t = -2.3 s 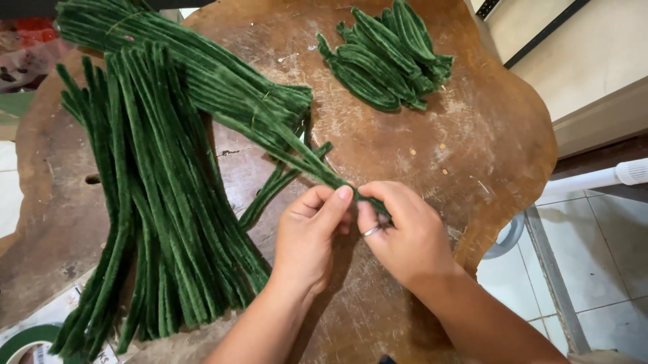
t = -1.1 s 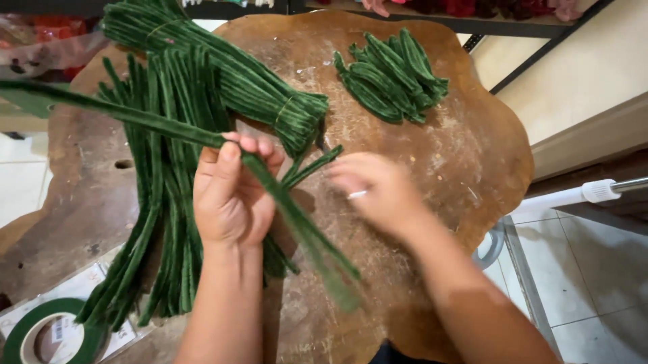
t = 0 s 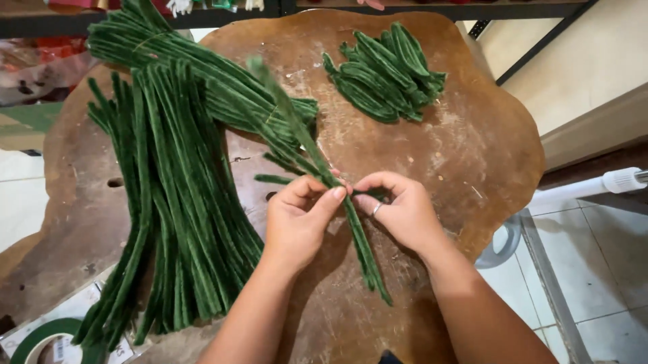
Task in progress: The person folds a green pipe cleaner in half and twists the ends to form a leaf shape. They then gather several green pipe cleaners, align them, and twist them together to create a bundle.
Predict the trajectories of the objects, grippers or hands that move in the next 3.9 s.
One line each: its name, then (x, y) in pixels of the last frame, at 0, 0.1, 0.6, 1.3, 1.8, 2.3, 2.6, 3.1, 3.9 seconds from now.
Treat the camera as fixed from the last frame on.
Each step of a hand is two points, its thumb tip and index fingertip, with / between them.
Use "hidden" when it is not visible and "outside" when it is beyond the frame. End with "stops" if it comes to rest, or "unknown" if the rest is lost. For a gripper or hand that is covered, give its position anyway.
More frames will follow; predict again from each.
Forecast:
bunch of green pipe cleaners: (332, 182) (341, 185) (338, 186) (335, 206) (288, 187) (230, 157) (221, 156) (258, 164) (260, 167)
bent green pipe cleaner: (370, 193) (374, 194) (378, 199) (366, 205) (402, 179) (420, 195) (418, 192) (402, 190) (392, 188)
left hand: (347, 190)/(342, 194) (353, 191)/(346, 195) (345, 197)/(339, 203) (357, 224)/(356, 217) (331, 208)/(341, 208) (234, 157)/(232, 148) (216, 156)/(213, 146) (277, 166)/(273, 157) (274, 167)/(267, 165)
right hand: (356, 200)/(359, 185) (361, 196)/(361, 187) (372, 180)/(365, 181) (361, 213)/(356, 202) (404, 183)/(407, 170) (419, 199)/(417, 181) (423, 196)/(418, 181) (405, 199)/(399, 181) (392, 192)/(395, 178)

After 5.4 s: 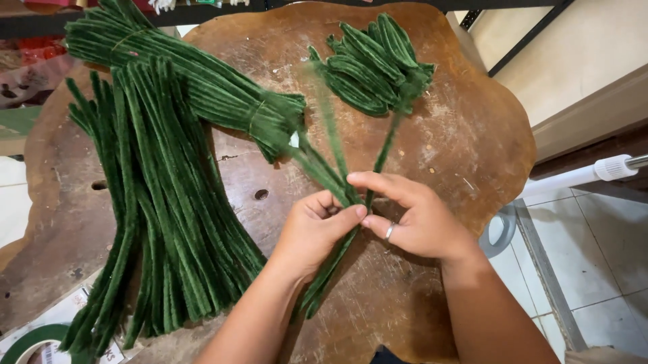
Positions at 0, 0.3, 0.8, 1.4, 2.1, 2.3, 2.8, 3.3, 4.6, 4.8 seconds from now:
bunch of green pipe cleaners: (347, 197) (323, 182) (329, 185) (340, 189) (343, 192) (342, 192) (344, 191) (343, 192) (338, 185) (339, 187)
left hand: (372, 207)/(362, 212) (327, 179)/(326, 185) (331, 193)/(337, 191) (356, 197)/(356, 204) (358, 205)/(355, 212) (356, 207)/(353, 214) (357, 205)/(357, 212) (357, 207)/(349, 214) (348, 198)/(342, 211) (351, 200)/(345, 211)
right hand: (364, 221)/(354, 178) (338, 223)/(348, 161) (349, 207)/(341, 181) (354, 203)/(348, 191) (359, 211)/(355, 192) (359, 211)/(354, 195) (357, 212)/(353, 198) (364, 209)/(367, 183) (357, 201)/(350, 187) (357, 201)/(353, 187)

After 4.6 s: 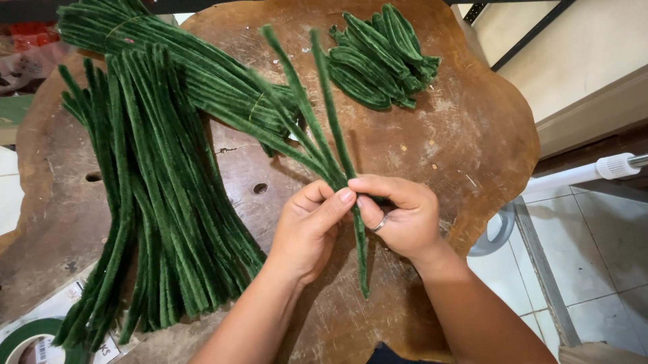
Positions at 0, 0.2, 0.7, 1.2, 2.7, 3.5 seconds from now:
bunch of green pipe cleaners: (339, 180) (341, 182) (347, 187) (320, 172) (309, 180) (312, 183)
left hand: (350, 193)/(344, 206) (353, 195)/(346, 207) (359, 200)/(351, 210) (332, 181)/(331, 192) (345, 195)/(340, 201) (348, 191)/(343, 186)
right hand: (359, 197)/(352, 182) (359, 196)/(355, 182) (365, 203)/(362, 177) (333, 202)/(343, 183) (349, 194)/(348, 185) (358, 194)/(353, 184)

